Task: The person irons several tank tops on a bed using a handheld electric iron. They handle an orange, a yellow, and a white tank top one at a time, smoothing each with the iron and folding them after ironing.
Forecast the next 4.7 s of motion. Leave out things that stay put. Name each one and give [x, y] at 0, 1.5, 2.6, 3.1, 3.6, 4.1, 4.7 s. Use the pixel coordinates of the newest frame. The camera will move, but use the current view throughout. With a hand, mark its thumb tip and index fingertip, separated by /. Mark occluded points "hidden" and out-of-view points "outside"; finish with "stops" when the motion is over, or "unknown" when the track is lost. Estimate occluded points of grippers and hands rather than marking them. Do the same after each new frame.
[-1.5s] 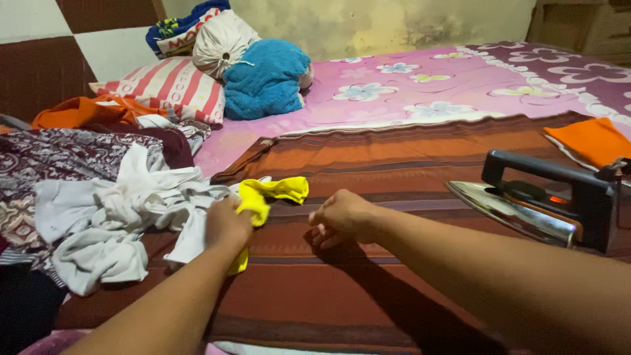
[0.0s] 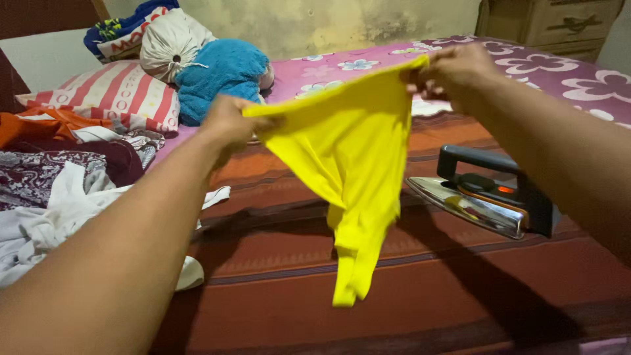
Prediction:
yellow tank top: [357, 158] [334, 199] [326, 242] [336, 251] [343, 256] [317, 259] [298, 236]
electric iron: [485, 192] [485, 192] [381, 222] [367, 204] [339, 209] [342, 237] [329, 280]
left hand: [278, 124]/[271, 124] [272, 230]/[271, 229] [283, 212]/[281, 222] [283, 208]/[281, 215] [296, 218]/[281, 220] [259, 238]/[255, 240] [266, 245]/[255, 250]
right hand: [419, 69]/[422, 66] [397, 222]/[396, 222] [353, 215]/[378, 200] [347, 207]/[366, 190] [317, 204]/[336, 185] [316, 229]/[336, 210] [312, 269]/[327, 248]

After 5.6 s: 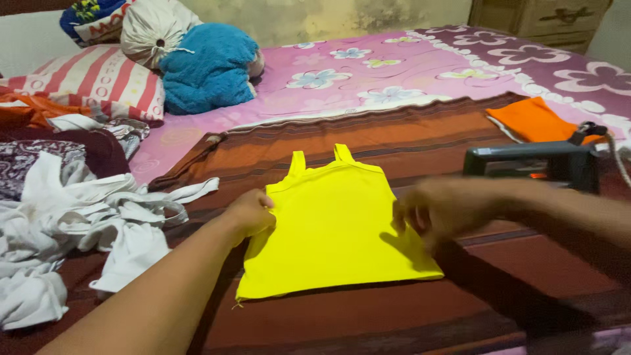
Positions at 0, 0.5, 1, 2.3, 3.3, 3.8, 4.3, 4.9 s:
yellow tank top: [333, 229] [332, 208] [347, 218] [330, 193] [321, 213] [324, 200] [334, 194] [327, 189]
electric iron: [537, 170] [537, 170] [537, 170] [488, 167] [346, 186] [415, 196] [480, 190] [502, 185]
left hand: [273, 220]/[270, 209] [339, 306]/[326, 260] [290, 259]/[296, 253] [287, 179]/[293, 166] [280, 219]/[275, 223] [271, 224]/[261, 215] [346, 235]/[341, 205] [340, 218]/[337, 208]
right hand: [422, 253]/[405, 231] [389, 253]/[383, 238] [426, 216]/[413, 227] [452, 155]/[455, 142] [314, 180]/[332, 165] [375, 187]/[386, 171] [439, 168]/[466, 154] [368, 232]/[382, 219]

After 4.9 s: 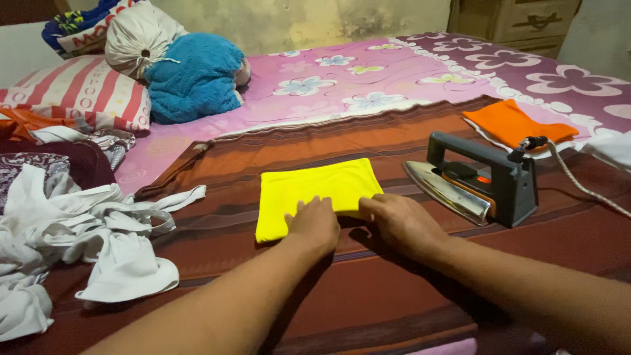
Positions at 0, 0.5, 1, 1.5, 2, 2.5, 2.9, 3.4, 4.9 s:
yellow tank top: [317, 192] [342, 187] [323, 193] [351, 132] [333, 213] [333, 214] [336, 215] [326, 213] [326, 213]
electric iron: [475, 181] [475, 181] [475, 181] [475, 181] [475, 181] [475, 181] [475, 181] [475, 181] [343, 210]
left hand: [330, 220]/[327, 210] [337, 156]/[330, 154] [356, 123]/[366, 136] [311, 89]/[326, 99] [274, 209]/[268, 227] [284, 217]/[278, 217] [281, 215]/[281, 216] [314, 218]/[300, 199] [219, 214]/[229, 228]
right hand: [358, 232]/[371, 219] [319, 208]/[333, 199] [341, 168]/[339, 169] [398, 140]/[382, 156] [385, 193]/[395, 200] [379, 195]/[383, 196] [399, 205]/[392, 204] [341, 222]/[328, 203] [313, 208]/[334, 189]

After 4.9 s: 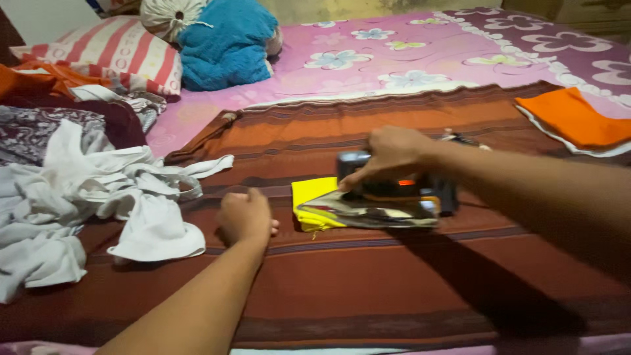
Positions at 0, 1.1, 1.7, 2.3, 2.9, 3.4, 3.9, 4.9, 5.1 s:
yellow tank top: [317, 200] [373, 196] [373, 129] [383, 200] [364, 219] [364, 204] [407, 182] [623, 47] outside
electric iron: [385, 195] [517, 179] [517, 179] [514, 176] [387, 195] [457, 185] [519, 164] stops
left hand: [254, 190]/[263, 204] [311, 181]/[298, 188] [303, 129]/[306, 131] [322, 204]/[308, 211] [324, 216]/[319, 213] [321, 209]/[313, 211] [383, 136]/[384, 146] [479, 211]/[444, 177] [484, 214]/[450, 181]
right hand: [350, 191]/[371, 174] [451, 139]/[464, 117] [445, 136]/[442, 133] [467, 154]/[505, 143] [349, 188]/[370, 167] [418, 183]/[434, 163] [418, 114]/[418, 148] unknown

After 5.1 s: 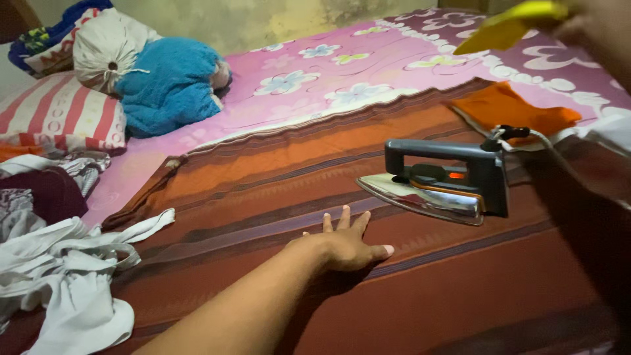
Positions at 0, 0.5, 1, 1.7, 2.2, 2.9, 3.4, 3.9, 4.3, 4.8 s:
yellow tank top: [508, 30] [484, 102] [387, 200] stops
electric iron: [441, 180] [441, 180] [441, 180] [441, 180] [441, 180] [421, 197] [344, 215] [357, 198] [439, 179] [415, 206]
small white tank top: [39, 239] [39, 239] [39, 239] [39, 239] [39, 239] [39, 239] [7, 276] [271, 234] [213, 239] [291, 221]
off-white tank top: [87, 301] [87, 301] [87, 301] [83, 290] [99, 269] [242, 252] [224, 261] [224, 261] [113, 269] [98, 296]
left hand: [394, 249]/[366, 212] [388, 247]/[361, 212] [358, 256]/[344, 219] outside/[52, 331] [175, 260]/[168, 246] [270, 213]/[282, 238] [4, 299]/outside [289, 246]/[294, 245] [157, 270]/[168, 267] [259, 183]/[251, 171]
right hand: [523, 49]/[524, 46] [514, 140]/[518, 134] [523, 47]/[518, 27] [146, 318]/[138, 306] [195, 240]/[192, 237] [396, 167]/[396, 153] [310, 192]/[300, 175] [331, 167]/[321, 155] [404, 160]/[399, 143] [272, 176]/[280, 182]

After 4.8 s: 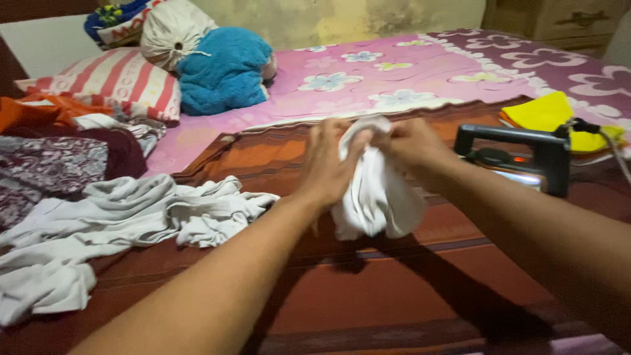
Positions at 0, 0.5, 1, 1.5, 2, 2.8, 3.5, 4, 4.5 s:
small white tank top: [375, 182] [406, 183] [339, 190] [323, 201] [325, 197] [368, 207] [378, 173] [348, 189] [364, 156]
off-white tank top: [219, 215] [156, 212] [164, 240] stops
left hand: [361, 141]/[345, 134] [205, 215]/[194, 226] [332, 171]/[334, 180] [356, 238]/[352, 232] [351, 196]/[347, 213] [355, 184]/[354, 198] [302, 130]/[345, 126] [360, 128]/[372, 143] [343, 87]/[380, 105]
right hand: [370, 138]/[370, 146] [415, 121]/[396, 133] [399, 131]/[387, 140] [364, 238]/[365, 231] [380, 218]/[379, 217] [401, 162]/[390, 173] [417, 132]/[392, 146] [369, 152]/[351, 164] [416, 130]/[422, 139]

